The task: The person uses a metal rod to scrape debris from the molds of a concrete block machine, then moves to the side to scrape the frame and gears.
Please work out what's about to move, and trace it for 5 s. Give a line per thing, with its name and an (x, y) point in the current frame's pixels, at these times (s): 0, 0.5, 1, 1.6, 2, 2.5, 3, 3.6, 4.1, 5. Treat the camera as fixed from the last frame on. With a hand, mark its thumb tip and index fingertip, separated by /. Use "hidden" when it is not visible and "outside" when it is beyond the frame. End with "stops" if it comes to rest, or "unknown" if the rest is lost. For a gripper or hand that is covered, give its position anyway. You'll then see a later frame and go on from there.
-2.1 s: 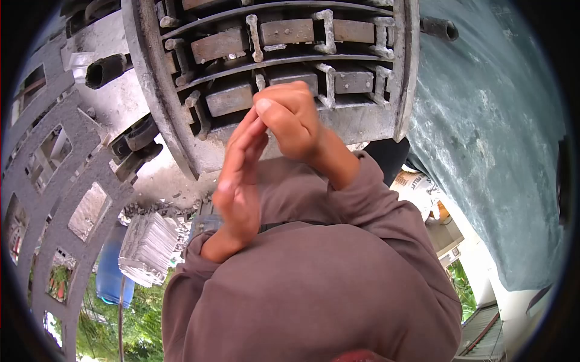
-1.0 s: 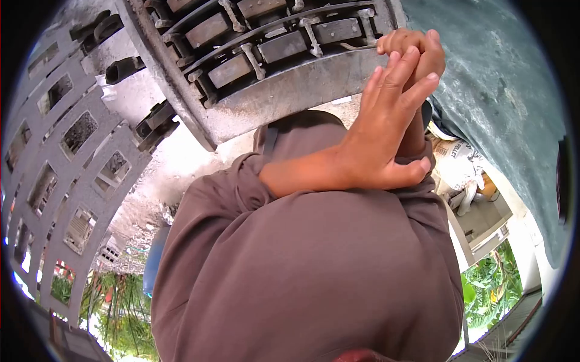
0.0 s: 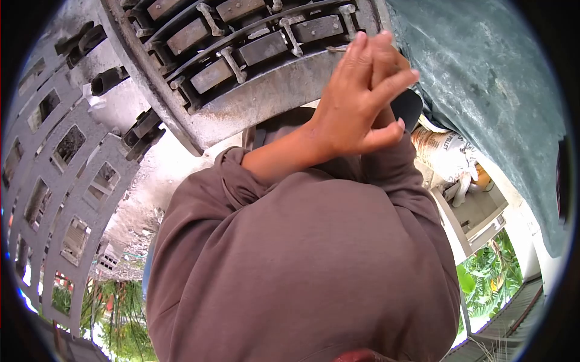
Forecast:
bent metal rod: hidden hidden hidden hidden hidden hidden hidden hidden outside (388, 9)
left hand: (393, 112)/(408, 63) (388, 116)/(399, 83) (396, 128)/(406, 85) (402, 128)/(406, 91) (423, 95)/(418, 53) (436, 160)/(466, 109) (439, 244)/(508, 184) (421, 286)/(497, 242) (396, 43)/outside (418, 125)/(449, 42)

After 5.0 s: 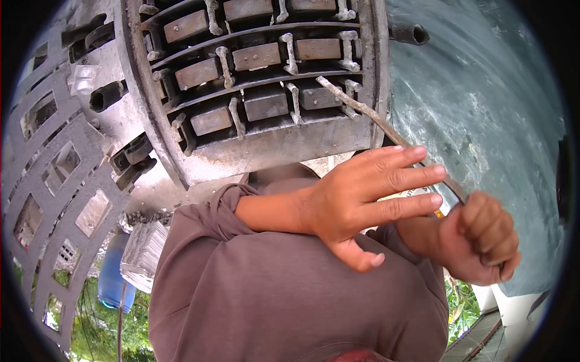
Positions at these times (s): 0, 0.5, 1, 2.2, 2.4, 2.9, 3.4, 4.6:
bent metal rod: (395, 136) (401, 120) (343, 72) (358, 77) (355, 74) (337, 71) (326, 68) (321, 62)
left hand: (381, 259)/(428, 192) (390, 229)/(419, 136) (382, 163)/(376, 97) (379, 179)/(388, 117) (374, 170)/(385, 110) (369, 180)/(383, 127) (362, 161)/(369, 116) (348, 165)/(357, 120)
right hand: (518, 264)/(480, 262) (511, 238)/(466, 226) (384, 77)/(369, 91) (400, 89)/(388, 102) (400, 80)/(388, 94) (379, 74)/(369, 90) (353, 67)/(352, 82) (359, 44)/(352, 64)

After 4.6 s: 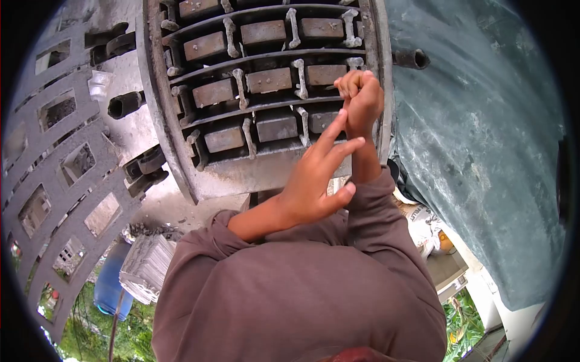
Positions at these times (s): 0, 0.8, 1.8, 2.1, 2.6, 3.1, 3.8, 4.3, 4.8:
bent metal rod: (330, 88) (363, 116) (260, 107) (263, 103) (261, 104) (246, 113) (358, 197) (380, 228) (350, 212)
left hand: (353, 183)/(362, 142) (337, 215)/(352, 161) (319, 197)/(316, 127) (308, 195)/(315, 134) (312, 224)/(331, 171) (294, 244)/(312, 200) (312, 289)/(328, 264) (332, 296)/(345, 280) (315, 276)/(333, 263)
right hand: (364, 71)/(358, 90) (461, 137)/(431, 167) (292, 108)/(292, 121) (291, 101)/(287, 117) (292, 97)/(291, 116) (289, 96)/(288, 127) (470, 283)/(431, 288) (454, 285)/(424, 284) (418, 269)/(389, 271)

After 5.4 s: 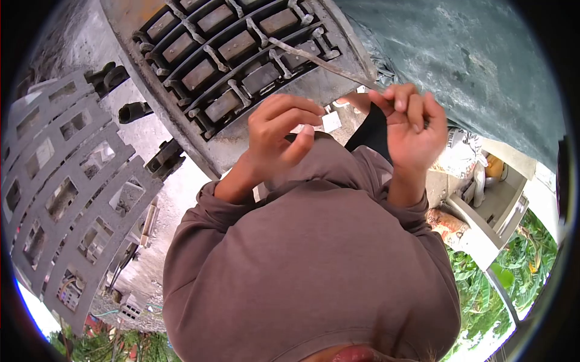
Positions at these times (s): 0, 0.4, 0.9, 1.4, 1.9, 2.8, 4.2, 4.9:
bent metal rod: (337, 71) (385, 86) (380, 92) (328, 169) (309, 286) (141, 262) (113, 142) (113, 125)
left hand: (305, 125)/(316, 122) (310, 122)/(320, 121) (276, 117)/(283, 116) (299, 174)/(308, 171) (292, 267)/(302, 262) (135, 261)/(144, 253) (84, 156)/(92, 158) (101, 143)/(110, 146)
right hand: (428, 92)/(420, 123) (466, 145)/(445, 172) (451, 127)/(433, 157) (379, 211)/(369, 219) (330, 307)/(325, 300) (151, 272)/(155, 268) (117, 153)/(113, 153) (109, 157)/(113, 152)

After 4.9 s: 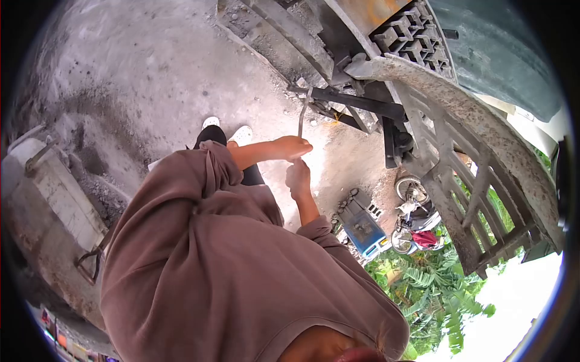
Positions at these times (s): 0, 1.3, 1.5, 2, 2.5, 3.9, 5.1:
bent metal rod: (301, 125) hidden hidden hidden (289, 112) (324, 100) (330, 115)
left hand: (312, 148)/(307, 151) (288, 84)/(286, 88) (294, 84)/(295, 86) (295, 93)/(299, 95) (294, 133)/(290, 135) (298, 129)/(310, 121) (311, 135)/(317, 132)
right hand: (289, 167)/(290, 160) (278, 88)/(278, 88) (282, 90)/(285, 88) (289, 101)/(291, 100) (286, 133)/(286, 134) (314, 108)/(310, 108) (318, 119)/(314, 119)

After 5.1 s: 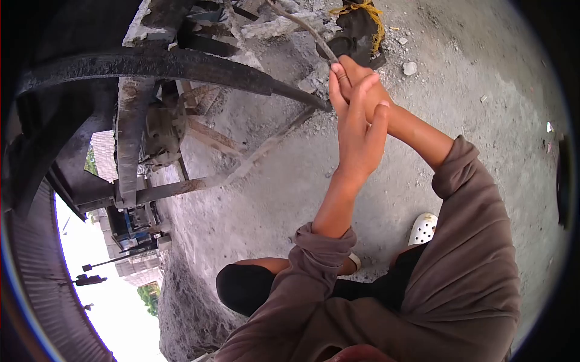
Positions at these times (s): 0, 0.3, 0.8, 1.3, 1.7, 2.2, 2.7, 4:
bent metal rod: (310, 30) (324, 43) (308, 51) (318, 49) (316, 45) (321, 48) (328, 32) (306, 51)
left hand: (374, 101)/(372, 73) (374, 116)/(378, 97) (370, 113)/(367, 88) (381, 116)/(380, 88) (383, 117)/(383, 92) (392, 119)/(384, 89) (393, 122)/(383, 96) (364, 113)/(370, 96)
right hand: (332, 65)/(341, 76) (344, 84)/(347, 95) (334, 88)/(344, 90) (341, 73)/(349, 85) (340, 75)/(346, 87) (345, 72)/(345, 81) (344, 68)/(344, 85) (329, 84)/(336, 95)

